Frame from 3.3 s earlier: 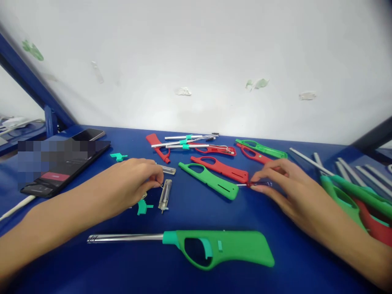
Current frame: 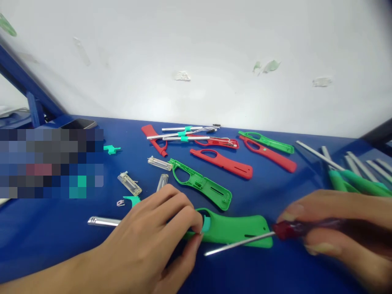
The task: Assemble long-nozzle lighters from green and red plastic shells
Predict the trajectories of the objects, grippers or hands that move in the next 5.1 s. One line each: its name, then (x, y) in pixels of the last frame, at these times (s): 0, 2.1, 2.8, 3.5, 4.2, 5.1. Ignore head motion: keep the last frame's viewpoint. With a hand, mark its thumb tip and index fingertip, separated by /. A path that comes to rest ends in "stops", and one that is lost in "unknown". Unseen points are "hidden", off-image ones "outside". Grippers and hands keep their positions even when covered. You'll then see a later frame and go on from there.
assembled green long-nozzle lighter: (211, 227) (262, 228) (256, 225) (261, 231) (256, 229) (264, 234)
purple and red handled screwdriver: (281, 231) hidden (386, 217) (374, 212) (356, 224) (362, 214)
left hand: (193, 220)/(199, 239) (267, 222)/(268, 234) (260, 217)/(268, 226) (252, 206)/(265, 223) (266, 219)/(274, 227) (261, 208)/(271, 231)

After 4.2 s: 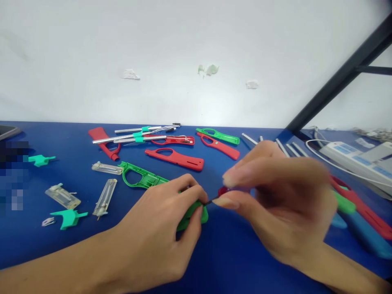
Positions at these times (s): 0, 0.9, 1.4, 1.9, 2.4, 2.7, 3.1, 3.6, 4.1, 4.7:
assembled green long-nozzle lighter: (190, 216) (198, 218) (202, 218) (205, 220) (197, 223) (193, 219) (199, 220) (198, 220) (193, 212) (190, 214)
purple and red handled screwdriver: (223, 193) (220, 184) (222, 184) (219, 189) (211, 194) (208, 196) (211, 201) hidden (212, 208) (211, 210)
left hand: (199, 204)/(209, 210) (198, 196)/(208, 214) (202, 201)/(210, 214) (203, 205)/(207, 216) (201, 210)/(209, 222) (206, 211)/(216, 212) (202, 200)/(209, 212) (204, 201)/(210, 207) (205, 204)/(208, 210) (207, 208)/(201, 228)
right hand: (213, 196)/(229, 181) (223, 182)/(210, 147) (225, 178)/(210, 147) (218, 188)/(224, 180) (227, 191)/(206, 168) (216, 198)/(216, 165) (223, 210)/(214, 177) (230, 241)/(218, 176) (237, 243)/(233, 181) (215, 234)/(236, 200)

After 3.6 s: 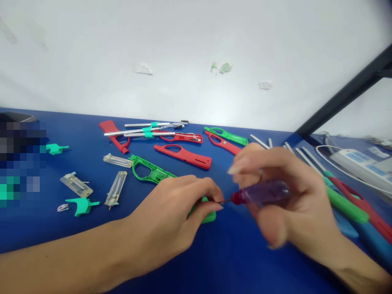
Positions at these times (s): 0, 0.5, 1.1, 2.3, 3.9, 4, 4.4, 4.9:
assembled green long-nozzle lighter: (207, 216) (202, 209) (199, 211) (206, 217) hidden hidden hidden (130, 165)
purple and red handled screwdriver: (242, 197) (243, 202) (240, 205) (236, 203) (222, 185) stops
left hand: (213, 199)/(220, 205) (214, 202)/(218, 207) (217, 206)/(211, 224) (201, 204)/(217, 226) unknown
right hand: (255, 237)/(241, 173) (263, 240)/(255, 179) (232, 230)/(260, 198) (259, 221)/(219, 189) (174, 234)/(154, 217) (177, 218)/(154, 203) (192, 177)/(178, 149) (190, 183)/(185, 171)

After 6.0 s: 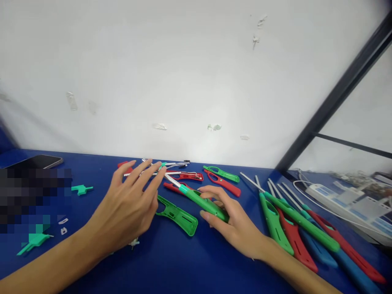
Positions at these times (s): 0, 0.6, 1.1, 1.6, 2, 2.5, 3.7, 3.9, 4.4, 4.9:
assembled green long-nozzle lighter: (195, 197) (198, 198) (249, 154) (312, 213) (299, 211) (322, 241) stops
left hand: (156, 192)/(172, 173) (154, 189)/(166, 169) (159, 215)/(186, 206) unknown
right hand: (203, 214)/(197, 195) (204, 212)/(200, 191) (243, 172)/(244, 157) (308, 211)/(308, 203) (290, 203)/(292, 192) (172, 217)/(171, 209) (168, 261)/(180, 283) (168, 262)/(183, 287) (166, 262)/(181, 287) (169, 255)/(185, 284)

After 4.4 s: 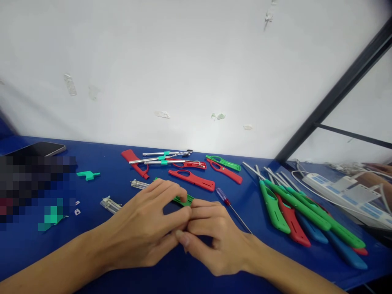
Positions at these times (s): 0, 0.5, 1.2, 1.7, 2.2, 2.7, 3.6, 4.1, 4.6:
green lighter shell half: (179, 197) (179, 197) (179, 197) (179, 197) (179, 197) (179, 197) (181, 197) (182, 217) (182, 218)
left hand: (177, 216)/(185, 223) (179, 215)/(192, 220) (179, 219)/(199, 220) (179, 219)/(196, 221) (180, 218)/(190, 226) (183, 218)/(195, 221) (154, 167)/(152, 175) (152, 170)/(148, 163) (150, 174)/(152, 163)
right hand: (177, 236)/(190, 257) (179, 230)/(194, 254) (179, 232)/(199, 256) (179, 230)/(196, 257) (178, 230)/(199, 255) (178, 230)/(199, 254) (185, 207)/(177, 201) (198, 215)/(190, 220) (200, 211)/(186, 214)

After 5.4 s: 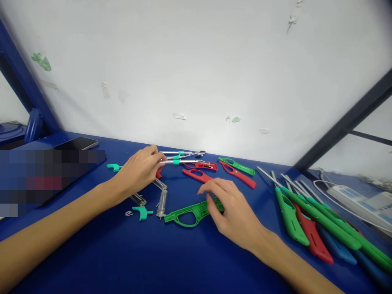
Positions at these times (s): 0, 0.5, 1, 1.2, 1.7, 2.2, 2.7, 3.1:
metal nozzle tube with teal collar: (176, 162) (190, 165) (187, 190) (181, 188) (181, 182) (184, 195) (181, 204) (187, 198)
left hand: (166, 167)/(165, 158) (173, 166)/(178, 168) (174, 196)/(169, 197) (168, 190)/(166, 194) (174, 183)/(186, 178) (174, 201)/(192, 194) (186, 207)/(182, 212) (180, 204)/(183, 209)
right hand: (211, 195)/(200, 194) (216, 177)/(220, 162) (215, 177)/(218, 186) (209, 183)/(213, 190) (211, 181)/(210, 191) (205, 196)/(199, 201) (201, 206)/(196, 212) (202, 204)/(195, 197)

